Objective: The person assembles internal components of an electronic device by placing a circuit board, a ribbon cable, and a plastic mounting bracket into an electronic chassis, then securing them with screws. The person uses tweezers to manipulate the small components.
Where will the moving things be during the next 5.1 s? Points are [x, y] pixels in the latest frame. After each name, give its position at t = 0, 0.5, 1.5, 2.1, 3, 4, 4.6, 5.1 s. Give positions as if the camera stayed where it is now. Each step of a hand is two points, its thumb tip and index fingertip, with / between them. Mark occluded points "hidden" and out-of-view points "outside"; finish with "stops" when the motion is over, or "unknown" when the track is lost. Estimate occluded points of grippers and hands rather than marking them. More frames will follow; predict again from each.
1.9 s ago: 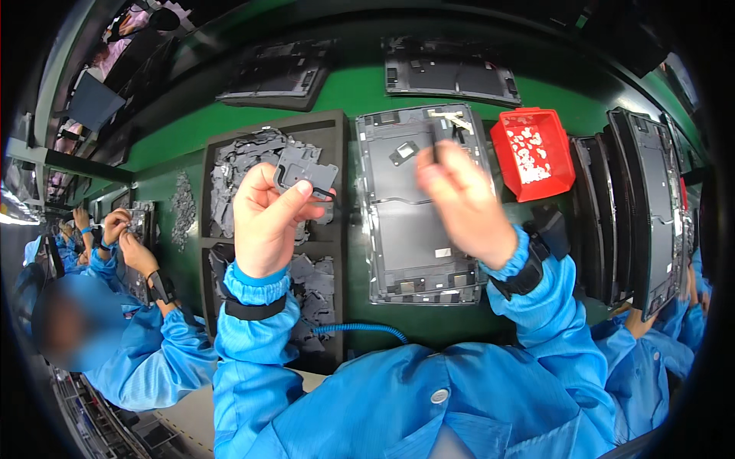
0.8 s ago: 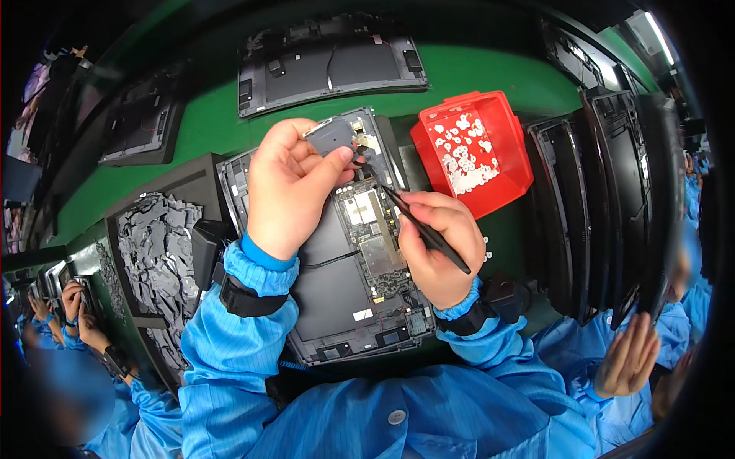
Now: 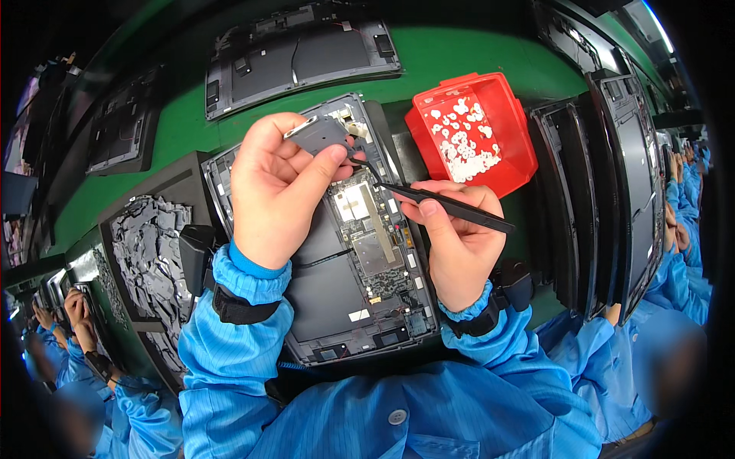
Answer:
black tweezers: [446, 207] [439, 216] [424, 236] [416, 237] [468, 244] [511, 285] [513, 262] [506, 242]
gray speaker module with cable: [319, 137] [333, 141] [331, 142] [335, 141] [307, 135] hidden hidden hidden
gray tablet chassis: [330, 238] [330, 238] [330, 238] [330, 238] [330, 238] [290, 175] [427, 23] [369, 31]
gray tablet chassis: [301, 57] [301, 57] [301, 57] [301, 57] [301, 57] [301, 57] [301, 57] [197, 91]
left hand: [336, 150]/[319, 119] [346, 152]/[323, 131] [340, 160]/[315, 131] [357, 175]/[319, 123] [240, 201]/[207, 165] [189, 158]/[215, 145] [360, 37]/[356, 38] [176, 109]/[153, 114]

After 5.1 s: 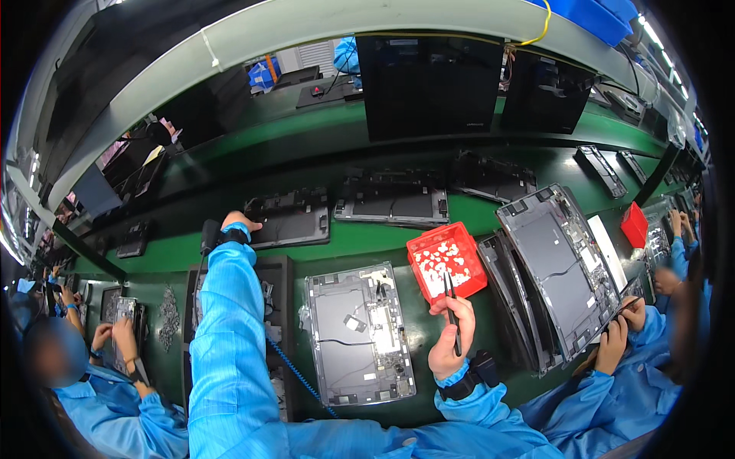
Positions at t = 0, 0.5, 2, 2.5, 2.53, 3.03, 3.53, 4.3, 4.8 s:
black tweezers: [452, 312] [464, 316] [415, 371] [450, 328] [459, 313] [462, 338] [438, 365] [431, 373] [433, 373]
gray tablet chassis: [285, 219] [271, 195] [363, 326] stops
left hand: [263, 225]/[243, 221] [219, 186]/[213, 180] [390, 363]/[391, 357] [395, 360]/[396, 355] [395, 361]/[396, 356] [384, 363]/[390, 359] [383, 366]/[388, 362] [388, 378]/[396, 369] [387, 375]/[397, 361]
right hand: [448, 326]/[449, 298] [459, 321]/[461, 301] [402, 362]/[405, 359] [437, 325]/[435, 321] [445, 311]/[443, 306] [442, 339]/[448, 327] [417, 370]/[426, 361] [412, 371]/[424, 365] [415, 372]/[427, 369]

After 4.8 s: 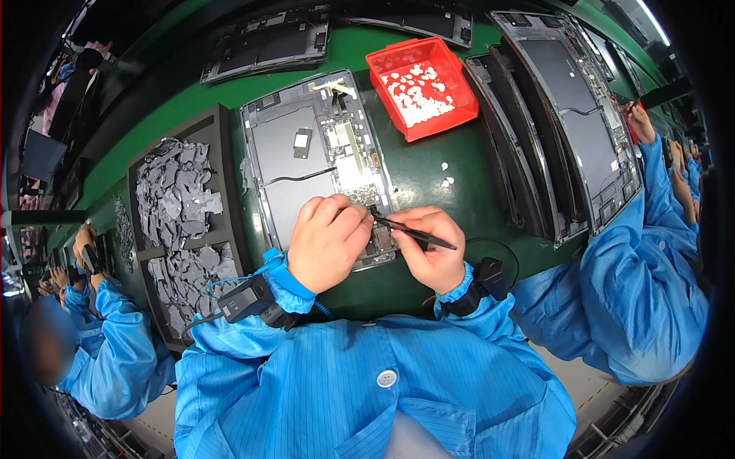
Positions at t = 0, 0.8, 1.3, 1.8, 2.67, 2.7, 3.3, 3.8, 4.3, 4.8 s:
black tweezers: [418, 234] [413, 248] [418, 249] [418, 249] [419, 250] [419, 251] [410, 255] [448, 217] [394, 154] [405, 145]
gray speaker module with cable: hidden hidden hidden [231, 176] [237, 167] [240, 169] [276, 193] [290, 122] [322, 93] [321, 95]
left hand: [359, 239]/[369, 219] [336, 237]/[350, 221] [245, 174]/[243, 158] [228, 171]/[221, 159] [235, 173]/[227, 173] [237, 174]/[229, 171] [273, 193]/[274, 174] [284, 124]/[286, 113] [321, 93]/[317, 86] [320, 98]/[316, 86]
right hand: [394, 233]/[410, 228] [391, 241]/[411, 243] [398, 242]/[419, 241] [395, 242]/[416, 241] [397, 245]/[416, 242] [397, 245]/[416, 243] [391, 248]/[411, 249] [420, 217]/[444, 203] [375, 151]/[393, 144] [388, 144]/[406, 143]

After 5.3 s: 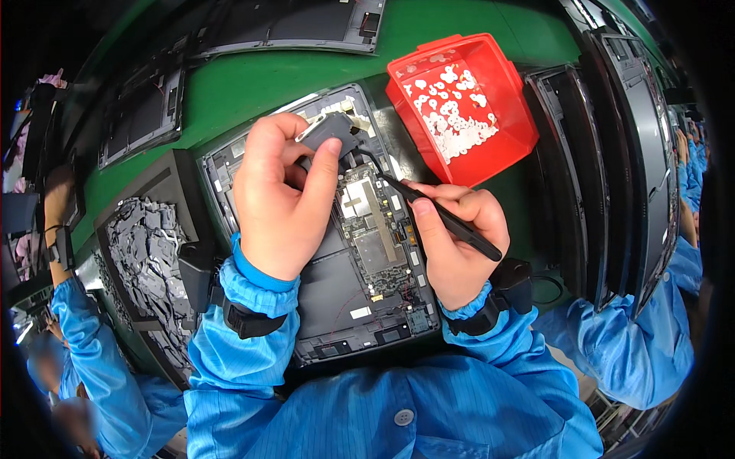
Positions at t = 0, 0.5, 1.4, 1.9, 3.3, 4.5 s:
black tweezers: [442, 217] [446, 216] [435, 231] [425, 233] [456, 205] hidden
gray tablet chassis: [327, 229] [327, 229] [327, 229] [327, 229] [117, 126] [79, 213]
gray tablet chassis: [289, 23] [289, 23] [289, 23] [289, 23] [289, 23] outside
left hand: [331, 145]/[304, 128] [328, 145]/[302, 132] [331, 144]/[308, 134] [357, 164]/[315, 132] [104, 139]/[121, 123] [147, 82]/[171, 72]
right hand: [414, 205]/[439, 214] [418, 204]/[442, 212] [406, 213]/[432, 223] [402, 218]/[430, 229] [405, 177]/[409, 156] outside

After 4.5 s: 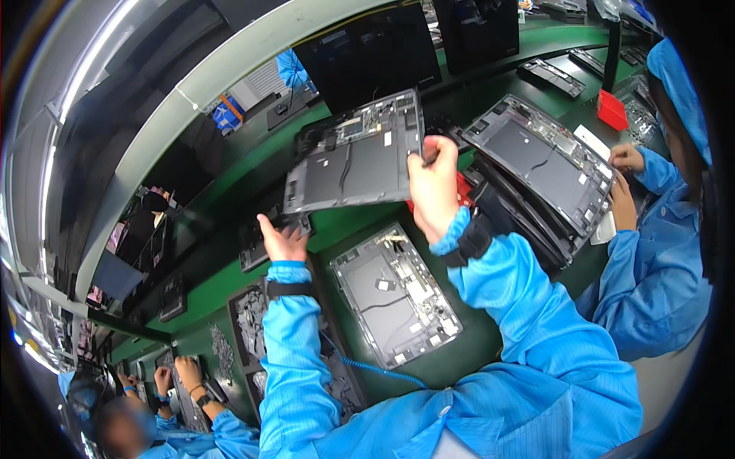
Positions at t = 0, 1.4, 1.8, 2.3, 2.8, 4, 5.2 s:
black tweezers: hidden [452, 319] [454, 323] [461, 213] [468, 306] [465, 325] [468, 332]
gray tablet chassis: [356, 155] [382, 295] stops
left hand: [273, 220]/[284, 218] [421, 325]/[422, 319] [424, 325]/[423, 320] [425, 328]/[423, 322] [417, 332]/[420, 324] [418, 343]/[426, 330] [418, 344]/[427, 325]
right hand: [406, 158]/[421, 144] [438, 319]/[440, 315] [437, 322]/[440, 317] [450, 208]/[454, 206] [459, 316]/[462, 302] [449, 329]/[462, 321] [453, 334]/[467, 327]

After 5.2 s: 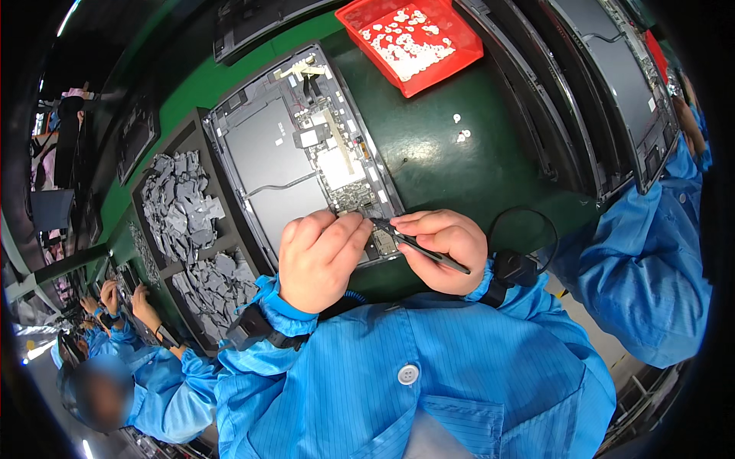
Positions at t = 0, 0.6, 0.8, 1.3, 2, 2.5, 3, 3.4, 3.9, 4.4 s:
black tweezers: [425, 249] [422, 252] [421, 252] [421, 253] [423, 249] [425, 250] [454, 168] [395, 158] [409, 127] [410, 113]
gray speaker module with cable: hidden hidden hidden hidden hidden hidden [191, 206] [188, 139] [297, 78] [297, 75]
left hand: [350, 249]/[365, 223] [353, 245]/[363, 227] [353, 247]/[362, 226] [356, 245]/[365, 227] [210, 227]/[220, 201] [207, 204]/[194, 188] [190, 210]/[184, 208] [192, 144]/[191, 126] [303, 82]/[297, 66] [304, 80]/[299, 62]
right hand: [402, 245]/[425, 243] [401, 249]/[423, 249] [402, 248]/[424, 247] [401, 248]/[421, 248] [406, 249]/[429, 248] [408, 248]/[431, 246] [431, 174]/[446, 149] [370, 158]/[380, 143] [382, 130]/[402, 115] [388, 117]/[406, 104]

